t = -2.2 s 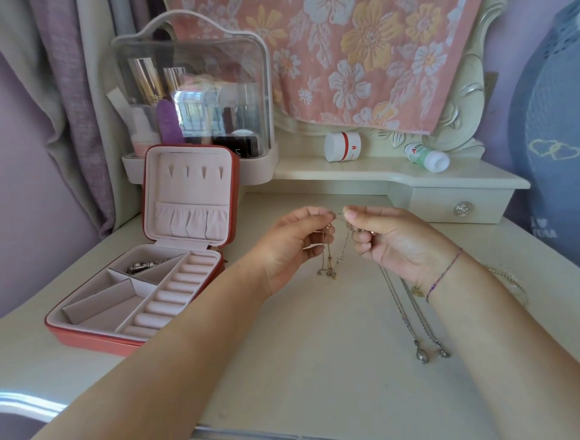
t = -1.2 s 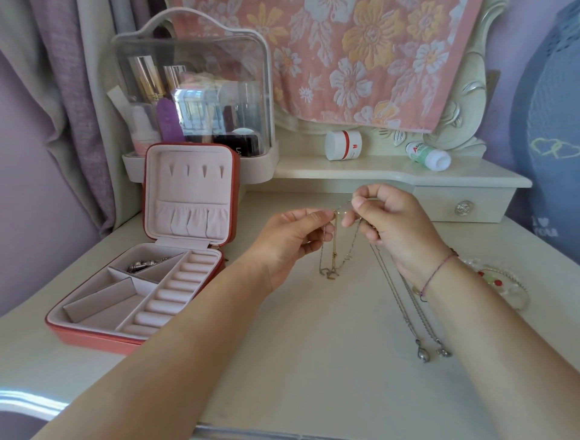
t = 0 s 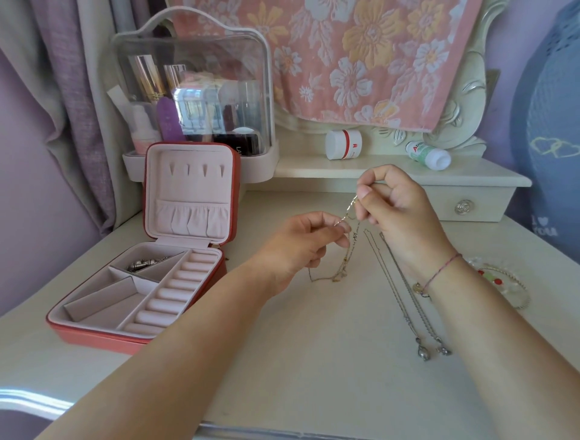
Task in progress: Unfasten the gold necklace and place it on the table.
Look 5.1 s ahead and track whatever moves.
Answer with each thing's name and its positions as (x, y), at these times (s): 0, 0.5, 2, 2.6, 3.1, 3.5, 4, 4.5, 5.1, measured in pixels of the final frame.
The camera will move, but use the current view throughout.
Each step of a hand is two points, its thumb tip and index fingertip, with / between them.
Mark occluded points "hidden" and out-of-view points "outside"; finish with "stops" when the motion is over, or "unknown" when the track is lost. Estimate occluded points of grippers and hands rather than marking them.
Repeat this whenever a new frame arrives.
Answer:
gold chain necklace with charms: (347, 254) (340, 253) (321, 242) (323, 241) (327, 244) (328, 248) (334, 236) (321, 239) (324, 215)
left hand: (339, 231)/(347, 231) (346, 229)/(350, 230) (315, 199)/(328, 214) (325, 202)/(334, 208) (329, 207)/(336, 212) (334, 205)/(341, 214) (323, 203)/(331, 205) (322, 211)/(325, 216) (270, 180)/(272, 189)
right hand: (359, 186)/(360, 187) (358, 185)/(357, 183) (339, 202)/(334, 203) (342, 205)/(340, 201) (344, 202)/(337, 197) (342, 199)/(334, 197) (339, 213)/(340, 213) (330, 225)/(329, 224) (347, 222)/(344, 223)

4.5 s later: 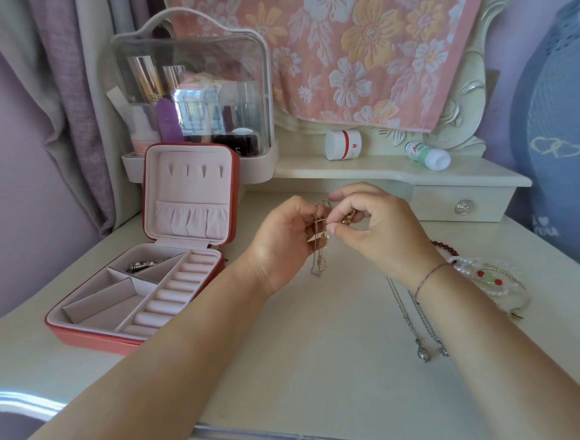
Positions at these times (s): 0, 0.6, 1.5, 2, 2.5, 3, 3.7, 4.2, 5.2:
gold chain necklace with charms: (320, 239) (324, 216) (318, 236) (332, 224) (332, 230) (321, 245) (332, 233) (337, 232) (316, 248)
left hand: (321, 211)/(324, 217) (269, 181)/(271, 190) (314, 202)/(312, 160) (319, 200)/(291, 153) (312, 199)/(276, 162) (321, 200)/(287, 171) (328, 221)/(281, 154) (319, 209)/(268, 150) (304, 195)/(270, 160)
right hand: (330, 226)/(328, 225) (347, 222)/(344, 224) (313, 254)/(328, 257) (344, 201)/(343, 213) (335, 223)/(336, 223) (331, 220)/(332, 221) (344, 206)/(338, 212) (349, 203)/(344, 206) (343, 222)/(342, 223)

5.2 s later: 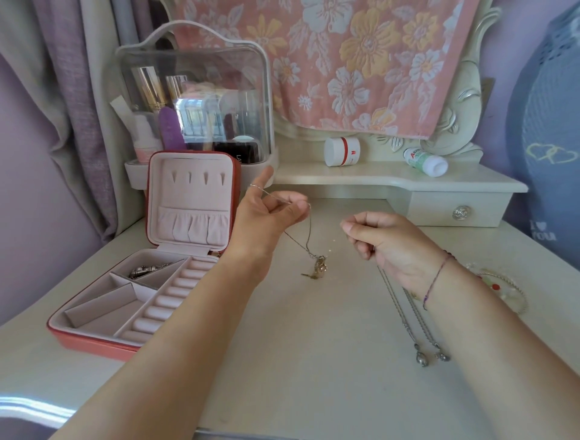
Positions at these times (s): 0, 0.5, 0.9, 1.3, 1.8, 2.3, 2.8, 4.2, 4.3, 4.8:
gold chain necklace with charms: (315, 254) (326, 261) (328, 272) (324, 272) (332, 269) (317, 259) (322, 250) (339, 255) (337, 255) (326, 249)
left hand: (304, 202)/(270, 167) (280, 187)/(284, 183) (307, 233)/(302, 260) (316, 246)/(311, 247) (328, 264)/(331, 266) (308, 225)/(314, 227) (297, 214)/(305, 215) (340, 226)/(343, 226) (339, 230)/(340, 230) (316, 211)/(321, 223)
right hand: (342, 228)/(341, 229) (342, 233)/(350, 248) (352, 258)/(347, 259) (329, 280)/(340, 276) (326, 273)/(333, 272) (344, 269)/(336, 270) (325, 243)/(322, 245) (338, 212)/(327, 202) (336, 215)/(324, 205) (342, 216)/(333, 216)

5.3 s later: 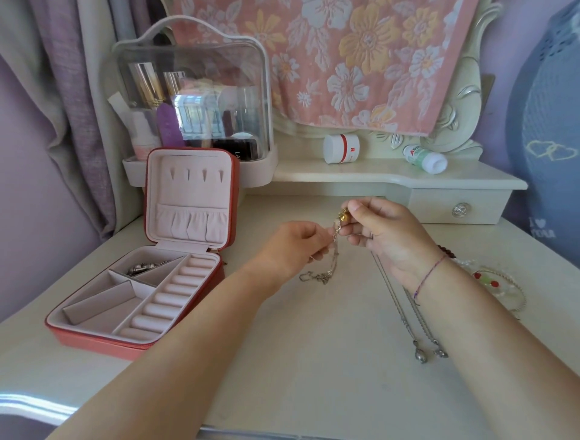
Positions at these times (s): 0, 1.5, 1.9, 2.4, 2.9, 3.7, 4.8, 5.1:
gold chain necklace with charms: (334, 249) (342, 252) (332, 249) (342, 244) (331, 233) (334, 213) (314, 216) (308, 236)
left hand: (335, 229)/(333, 248) (334, 213)/(336, 234) (327, 204)/(322, 224) (329, 234)/(321, 227) (306, 204)/(320, 228) (297, 223)/(295, 215) (254, 181)/(308, 201) (263, 181)/(321, 205)
right hand: (348, 202)/(340, 207) (343, 203)/(344, 219) (344, 205)/(352, 211) (361, 193)/(366, 194) (354, 202)/(349, 189) (381, 202)/(361, 166) (389, 198)/(372, 180) (346, 219)/(332, 207)

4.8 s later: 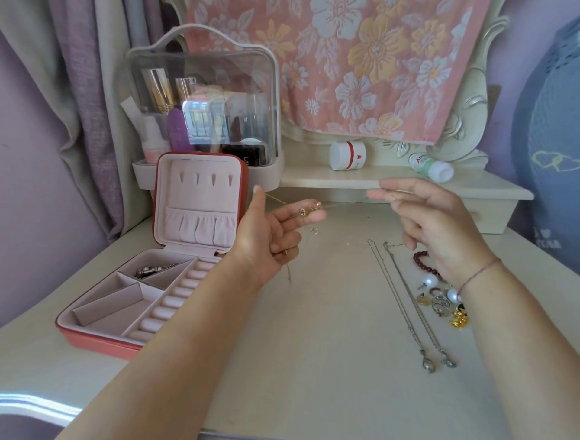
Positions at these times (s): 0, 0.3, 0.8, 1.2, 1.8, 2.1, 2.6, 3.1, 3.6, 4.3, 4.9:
gold chain necklace with charms: (322, 222) (316, 242) (316, 249) (334, 250) (337, 254) (331, 251) (336, 253) (350, 251) (359, 235) (365, 239) (354, 260)
left hand: (263, 187)/(316, 207) (272, 187)/(329, 212) (294, 185)/(349, 213) (306, 233)/(327, 220) (336, 235)/(339, 232) (316, 221)/(318, 223) (321, 217)/(317, 233) (333, 221)/(333, 238) (329, 225)/(337, 233) (343, 230)/(351, 234) (335, 219)/(337, 231)
right hand: (397, 206)/(380, 188) (353, 226)/(340, 214) (319, 241)/(318, 244) (348, 215)/(345, 221) (346, 219)/(345, 219) (354, 216)/(353, 220) (353, 216)/(351, 223) (370, 199)/(367, 207) (392, 185)/(392, 195) (397, 185)/(394, 196) (345, 221)/(347, 216)

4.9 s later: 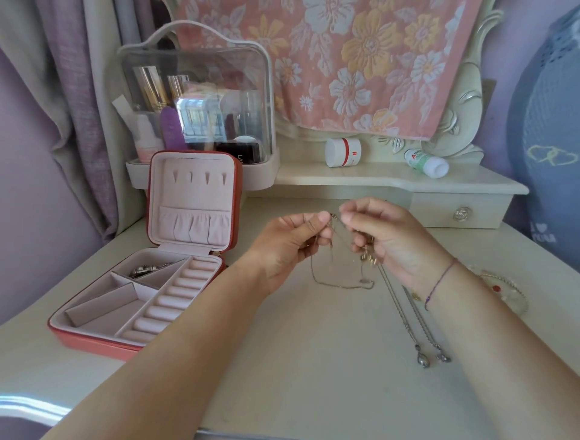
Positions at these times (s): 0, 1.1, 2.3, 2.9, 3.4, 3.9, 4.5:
gold chain necklace with charms: (349, 257) (353, 260) (350, 257) (349, 255) (354, 255) (347, 262) (329, 242)
left hand: (329, 216)/(331, 228) (321, 216)/(327, 213) (326, 216)/(332, 220) (328, 222)/(341, 224) (328, 235)/(345, 233) (321, 204)/(309, 231) (274, 200)/(270, 220)
right hand: (340, 217)/(341, 213) (347, 206)/(355, 224) (348, 210)/(341, 214) (359, 203)/(359, 205) (355, 200)/(355, 207) (361, 190)/(366, 210) (388, 177)/(386, 183)

